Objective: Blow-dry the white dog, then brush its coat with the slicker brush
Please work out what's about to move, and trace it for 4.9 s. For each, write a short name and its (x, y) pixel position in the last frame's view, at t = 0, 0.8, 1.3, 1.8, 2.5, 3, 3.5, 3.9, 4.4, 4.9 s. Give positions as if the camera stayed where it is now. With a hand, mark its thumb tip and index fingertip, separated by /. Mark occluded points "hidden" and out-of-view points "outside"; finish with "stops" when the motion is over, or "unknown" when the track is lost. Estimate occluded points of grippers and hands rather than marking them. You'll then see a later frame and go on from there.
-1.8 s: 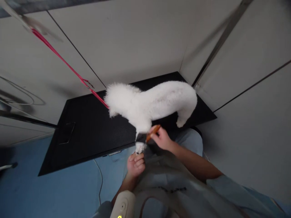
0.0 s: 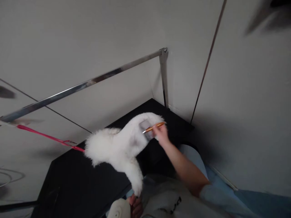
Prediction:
slicker brush with wooden handle: (151, 129) (157, 132) (133, 155) (132, 161) (150, 165) (150, 175) (146, 164) (153, 161) (153, 166) (132, 186)
fluffy white dog: (125, 143) (127, 142) (127, 141) (128, 141) (134, 145) (138, 143) (139, 143) (139, 143) (136, 145) (134, 143)
left hand: (132, 200)/(133, 207) (131, 197)/(131, 214) outside outside outside (135, 216)/(137, 211) unknown
right hand: (154, 128)/(155, 129) (153, 137)/(154, 136) (140, 146)/(142, 145) (134, 153)/(136, 151) (150, 164)/(152, 162) (143, 166)/(144, 164) (148, 153)/(150, 153) (154, 165)/(155, 162) (154, 172)/(155, 169) (144, 172)/(147, 166)

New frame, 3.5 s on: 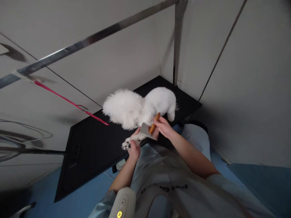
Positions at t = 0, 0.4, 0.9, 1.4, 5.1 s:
slicker brush with wooden handle: (152, 128) (159, 124) (159, 128) (139, 140) (166, 96)
fluffy white dog: (145, 111) (146, 110) (143, 111) (140, 110) (140, 115)
right hand: (154, 119)/(156, 120) (159, 127)/(161, 126) (159, 132)/(160, 132) (150, 131)/(152, 128) (161, 95)/(164, 97)

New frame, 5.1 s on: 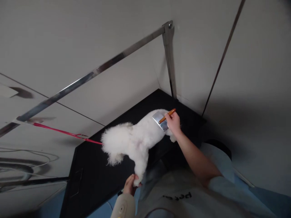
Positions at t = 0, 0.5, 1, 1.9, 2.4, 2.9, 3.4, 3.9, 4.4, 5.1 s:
slicker brush with wooden handle: (163, 119) (150, 132) (168, 119) (160, 132) (185, 131) (165, 152) (154, 131) (146, 130) (139, 136) (136, 130)
fluffy white dog: (139, 136) (141, 133) (145, 131) (141, 131) (145, 128) (141, 132) (136, 143) (133, 144) (129, 150) (126, 150)
left hand: (137, 172)/(138, 178) (143, 115)/(143, 116) (150, 120)/(151, 119) (156, 120)/(153, 124) (161, 123)/(159, 125) (157, 131)/(154, 136) (148, 172)/(145, 176) (140, 176)/(139, 180) (139, 174)/(137, 179) (136, 173)/(135, 178)
right hand: (157, 119)/(160, 120) (160, 118)/(163, 120) (164, 118)/(167, 120) (170, 122)/(173, 123) (185, 128)/(187, 130) (172, 138)/(175, 139) (151, 129)/(154, 130) (146, 125)/(149, 126) (138, 123)/(141, 123) (135, 124)/(138, 124)

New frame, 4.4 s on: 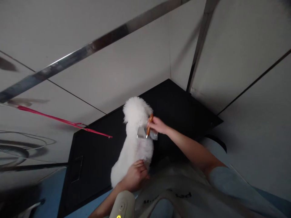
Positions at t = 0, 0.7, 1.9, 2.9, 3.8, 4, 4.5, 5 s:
slicker brush with wooden handle: (148, 131) (145, 124) (147, 141) (136, 140) (134, 162) (135, 186) (132, 181) (129, 171)
left hand: (149, 174)/(146, 178) (146, 172)/(144, 176) (135, 170)/(126, 155) (136, 176)/(116, 168) (121, 168)/(120, 160) (118, 164)/(120, 160) (118, 159)/(119, 162) (119, 160)/(120, 164)
right hand: (149, 116)/(152, 116) (144, 117)/(147, 117) (148, 136)/(150, 138) (134, 140)/(137, 139) (134, 160)/(137, 157) (134, 170)/(136, 166) (129, 181)/(132, 177) (126, 171)/(129, 168)

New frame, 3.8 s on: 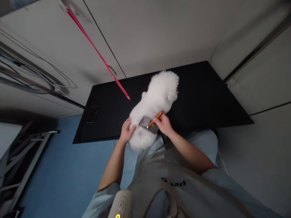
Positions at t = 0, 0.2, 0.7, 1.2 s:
slicker brush with wooden handle: (151, 124) (147, 142) (146, 137) (145, 129)
left hand: (136, 125)/(135, 120) (134, 121)/(135, 119) (135, 117)/(135, 120) (136, 118)/(136, 122)
right hand: (153, 121)/(154, 120) (150, 130)/(152, 128) (143, 136)/(147, 134) (143, 127)/(146, 126)

